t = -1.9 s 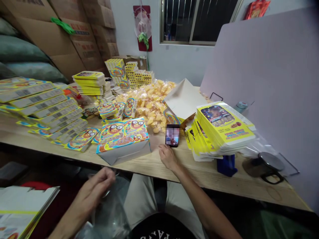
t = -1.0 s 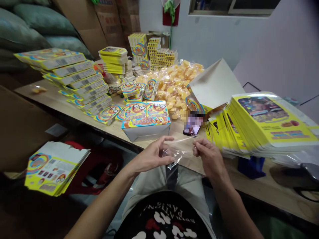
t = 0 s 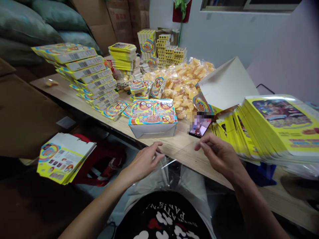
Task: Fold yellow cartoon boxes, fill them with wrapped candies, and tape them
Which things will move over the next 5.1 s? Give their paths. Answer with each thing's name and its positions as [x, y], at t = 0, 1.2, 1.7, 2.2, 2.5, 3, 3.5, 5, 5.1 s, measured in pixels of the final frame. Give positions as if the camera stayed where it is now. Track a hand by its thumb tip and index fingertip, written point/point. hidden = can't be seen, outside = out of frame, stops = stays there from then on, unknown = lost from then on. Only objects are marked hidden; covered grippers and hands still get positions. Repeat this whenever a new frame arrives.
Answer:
clear plastic bag: [179, 176] [177, 185] [178, 187] [177, 188] [176, 188] [178, 191] [199, 174] [185, 189] [185, 189]
left hand: [166, 152]/[166, 144] [182, 149]/[184, 148] [180, 147]/[182, 148] [180, 151]/[181, 153] [178, 150]/[179, 151] [180, 152]/[183, 154] [190, 149]/[190, 141] [199, 150]/[203, 153] [200, 151]/[202, 154]
right hand: [201, 144]/[199, 148] [184, 149]/[181, 150] [186, 147]/[182, 149] [187, 150]/[184, 153] [192, 149]/[189, 146] [188, 150]/[184, 154] [228, 175]/[236, 190] [199, 152]/[193, 153] [198, 153]/[193, 155]

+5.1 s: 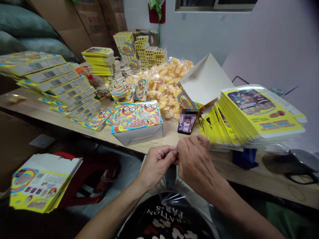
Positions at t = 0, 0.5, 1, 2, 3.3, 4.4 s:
clear plastic bag: [173, 193] [174, 194] [174, 203] [174, 192] [178, 180] [167, 189]
left hand: [183, 151]/[187, 152] [178, 153]/[183, 152] [178, 157]/[181, 156] [167, 152]/[169, 156] [167, 148]/[170, 151] [172, 155]/[176, 152]
right hand: [183, 153]/[178, 155] [188, 149]/[184, 149] [185, 152]/[181, 155] [180, 144]/[176, 145] [200, 155]/[201, 162] [175, 156]/[171, 158]

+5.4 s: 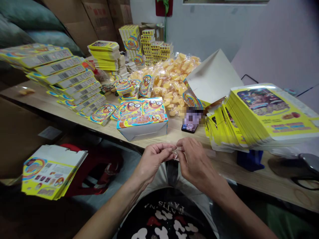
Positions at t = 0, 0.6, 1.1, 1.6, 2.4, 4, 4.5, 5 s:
black smartphone: [191, 121] [191, 128] [192, 134] [191, 135] [191, 135] hidden hidden hidden
clear plastic bag: [173, 179] [180, 154] [181, 168] [176, 182] [177, 183] [175, 181] [156, 188] [154, 188]
left hand: [176, 149]/[176, 149] [183, 132]/[180, 135] [192, 139]/[191, 138] [188, 139]/[186, 142] [187, 139]/[188, 137] [181, 138]/[180, 143] [163, 148]/[168, 146] [163, 149]/[166, 154]

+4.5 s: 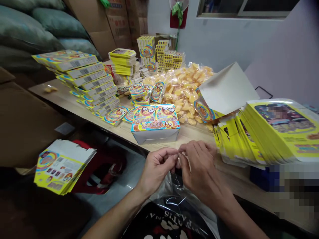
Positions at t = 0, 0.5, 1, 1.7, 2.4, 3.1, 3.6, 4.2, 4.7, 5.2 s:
clear plastic bag: [172, 196] [170, 196] [170, 191] [181, 199] [176, 182] [165, 184] [163, 176] [148, 179] [143, 163] [148, 155]
left hand: [179, 155]/[183, 153] [179, 156]/[181, 161] [173, 154]/[176, 160] [180, 159]/[182, 163] [156, 133]/[148, 127] [145, 123]/[146, 118] [151, 118]/[152, 113] [127, 126]/[128, 122] [123, 129]/[125, 130] [131, 124]/[131, 124]
right hand: [184, 155]/[181, 156] [182, 158]/[177, 163] [202, 139]/[200, 145] [204, 148]/[203, 154] [255, 210]/[250, 185] [237, 183]/[233, 203] unknown

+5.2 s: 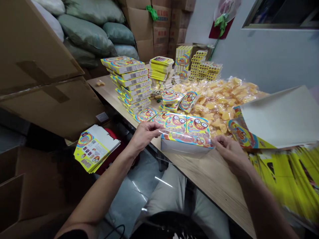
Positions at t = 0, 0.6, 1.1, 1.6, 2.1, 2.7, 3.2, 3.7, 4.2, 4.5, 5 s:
clear plastic bag: [177, 166] [185, 156] [184, 146] [186, 147] [186, 125] [185, 126] [185, 132] [189, 142] [203, 147] [208, 144] [199, 141]
filled cartoon display box: [186, 132] [186, 132] [186, 132] [186, 132] [186, 132] [186, 132] [185, 132] [189, 143] [203, 149] [205, 150] [198, 146]
left hand: [167, 130]/[165, 130] [170, 131]/[164, 126] [169, 131]/[164, 126] [171, 151]/[176, 135] [177, 101]/[175, 100] [175, 105]/[175, 105] [176, 115]/[173, 113] [177, 117]/[174, 118] [191, 141]/[192, 135] [196, 116]/[193, 122] [189, 119]/[184, 121]

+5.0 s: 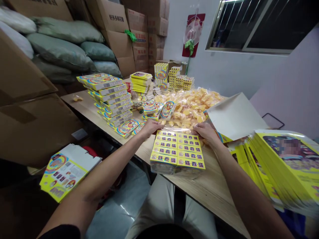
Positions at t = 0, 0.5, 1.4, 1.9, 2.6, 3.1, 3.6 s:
clear plastic bag: [177, 146] [178, 148] [182, 160] [190, 157] stops
filled cartoon display box: [177, 151] [178, 153] [182, 163] [191, 157] [192, 159] stops
left hand: [166, 127]/[162, 130] [165, 123]/[161, 126] [167, 133]/[167, 138] [171, 147]/[172, 148] [161, 152]/[169, 163] [168, 158]/[169, 159] [171, 157]/[173, 157]

